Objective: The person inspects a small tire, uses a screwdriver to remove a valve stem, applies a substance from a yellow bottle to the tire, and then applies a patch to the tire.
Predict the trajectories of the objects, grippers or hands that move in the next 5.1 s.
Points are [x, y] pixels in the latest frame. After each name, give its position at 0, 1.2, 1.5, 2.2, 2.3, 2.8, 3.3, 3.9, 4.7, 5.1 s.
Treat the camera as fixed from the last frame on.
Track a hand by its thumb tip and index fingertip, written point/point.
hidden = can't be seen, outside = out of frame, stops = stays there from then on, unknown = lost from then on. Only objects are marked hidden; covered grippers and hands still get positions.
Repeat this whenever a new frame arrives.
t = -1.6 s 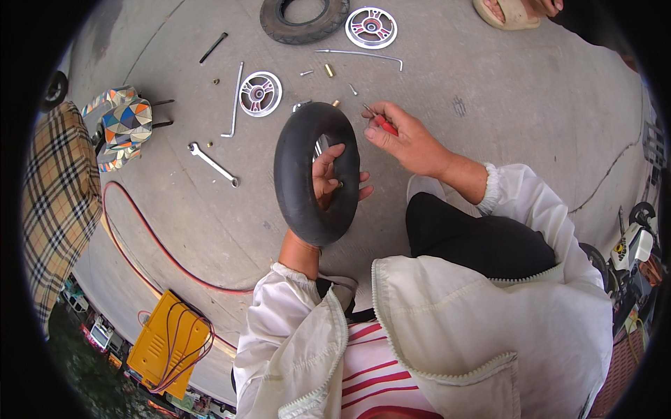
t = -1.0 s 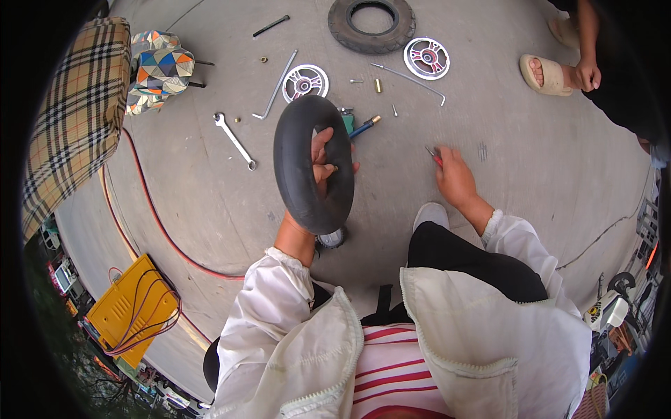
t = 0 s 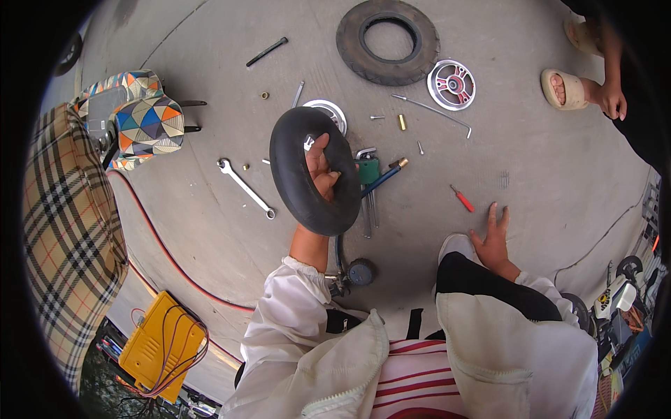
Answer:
right hand: [474, 232]/[497, 202] [471, 411]/[474, 403] [501, 393]/[495, 388] [638, 325]/[634, 318] unknown

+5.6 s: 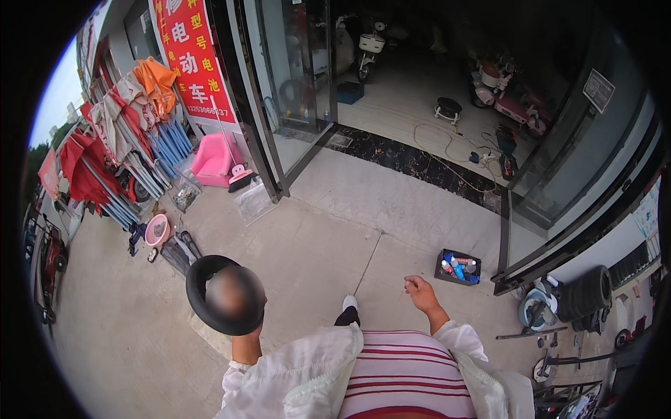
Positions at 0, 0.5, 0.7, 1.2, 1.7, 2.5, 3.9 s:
black rubber inner tube: [225, 295] [335, 113] [355, 92] [353, 65] [348, 48] [346, 52] [346, 89]
yellow rotary grinding tool: hidden hidden hidden hidden hidden [319, 45] [290, 102]
left hand: [238, 285]/[245, 273] [343, 111]/[343, 107] [360, 91]/[359, 90] [359, 64]/[351, 64] [354, 47]/[344, 48] [349, 51]/[343, 53] [342, 88]/[343, 90]
right hand: [409, 288]/[407, 284] [457, 267]/[455, 273] [466, 214]/[466, 219] [419, 109]/[418, 112] [428, 101]/[429, 104] [384, 79]/[387, 80] [287, 113]/[289, 117]

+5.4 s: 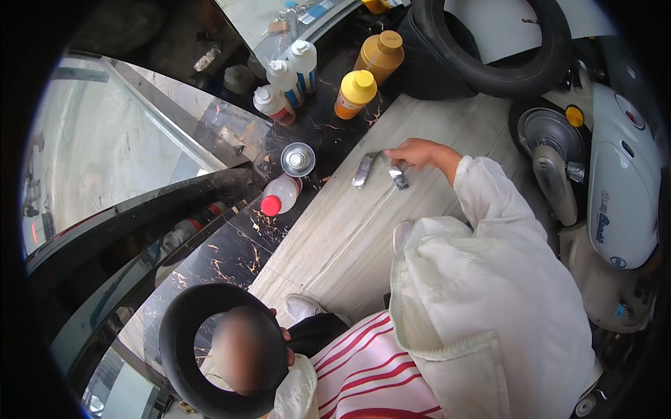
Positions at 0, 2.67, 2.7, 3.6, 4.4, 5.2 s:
black rubber inner tube: [223, 352] [217, 272] [219, 269] [239, 317] [249, 310] [261, 306]
yellow rotary grinding tool: [375, 5] [405, 167] [394, 180] [280, 315] [292, 308] [298, 311]
small glue tube: [398, 177] [394, 196] stops
left hand: [231, 331]/[259, 314] [223, 281]/[224, 260] [226, 278]/[227, 258] [254, 315]/[236, 297] [255, 316]/[254, 293] [267, 317]/[266, 291]
right hand: [388, 151]/[398, 162] [406, 177]/[398, 146] [386, 191]/[381, 162] [270, 333]/[271, 310] [284, 325]/[289, 305] [298, 326]/[291, 305]

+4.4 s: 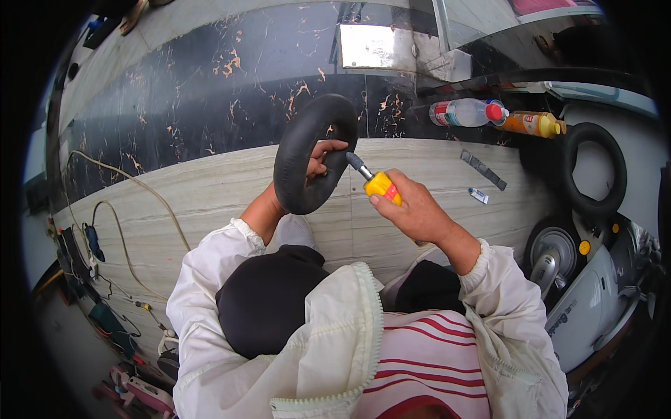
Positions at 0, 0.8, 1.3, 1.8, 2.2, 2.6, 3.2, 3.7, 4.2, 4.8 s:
black rubber inner tube: [316, 154] [330, 164] [331, 166] [332, 170] [329, 167] [328, 168] [331, 172] [323, 166] stops
yellow rotary grinding tool: [385, 192] [377, 202] [375, 201] [369, 201] [373, 197] [377, 194] [373, 202] [375, 210] [378, 212] [382, 202]
left hand: [322, 165]/[344, 144] [328, 180]/[352, 157] [328, 181]/[354, 159] [333, 182]/[353, 160] [327, 182]/[348, 158] [326, 183]/[350, 160] [329, 189]/[352, 163] [327, 184]/[352, 160] stops
right hand: [372, 199]/[382, 187] [367, 217]/[383, 189] [368, 215]/[385, 187] [363, 214]/[380, 188] [366, 213]/[382, 187] [368, 212]/[385, 186] [368, 216]/[383, 190] [371, 220]/[383, 191] stops

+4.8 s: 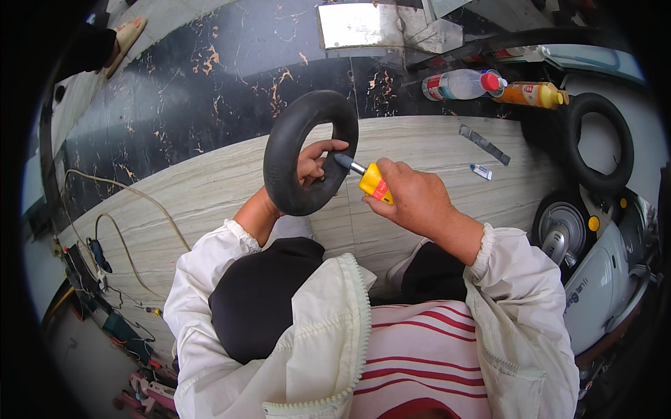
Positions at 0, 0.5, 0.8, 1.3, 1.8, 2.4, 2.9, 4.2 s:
black rubber inner tube: [310, 153] [311, 154] [312, 155] [317, 156] [319, 158] [322, 161] [322, 162] [312, 157]
yellow rotary grinding tool: [376, 185] [378, 184] [374, 193] [373, 190] [373, 189] [368, 201] [369, 195] [374, 199]

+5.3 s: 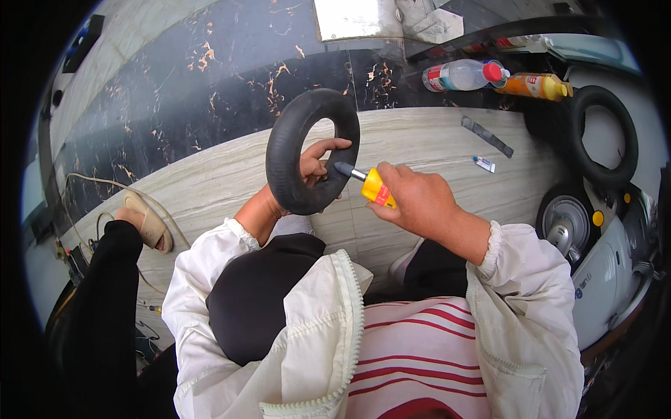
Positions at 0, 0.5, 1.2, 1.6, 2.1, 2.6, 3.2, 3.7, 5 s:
black rubber inner tube: [312, 152] [317, 154] [324, 159] [329, 162] [296, 112] [319, 128] [318, 145] [306, 134] [297, 133]
yellow rotary grinding tool: [379, 190] [371, 193] [439, 152] [431, 158] [380, 173] [368, 170] [359, 180] [359, 176] [354, 184]
left hand: [323, 171]/[345, 145] [326, 172]/[350, 150] [329, 174]/[344, 147] [279, 111]/[316, 116] [271, 100]/[309, 89] [295, 115]/[320, 127] [314, 133]/[325, 138] [298, 127]/[330, 136] [298, 128]/[329, 131]
right hand: [373, 206]/[386, 180] [371, 207]/[382, 178] [424, 140]/[415, 127] [432, 134]/[393, 130] [387, 137]/[348, 140] [353, 192]/[367, 154] [350, 201]/[362, 158] [349, 201]/[361, 159] [351, 207]/[361, 168]

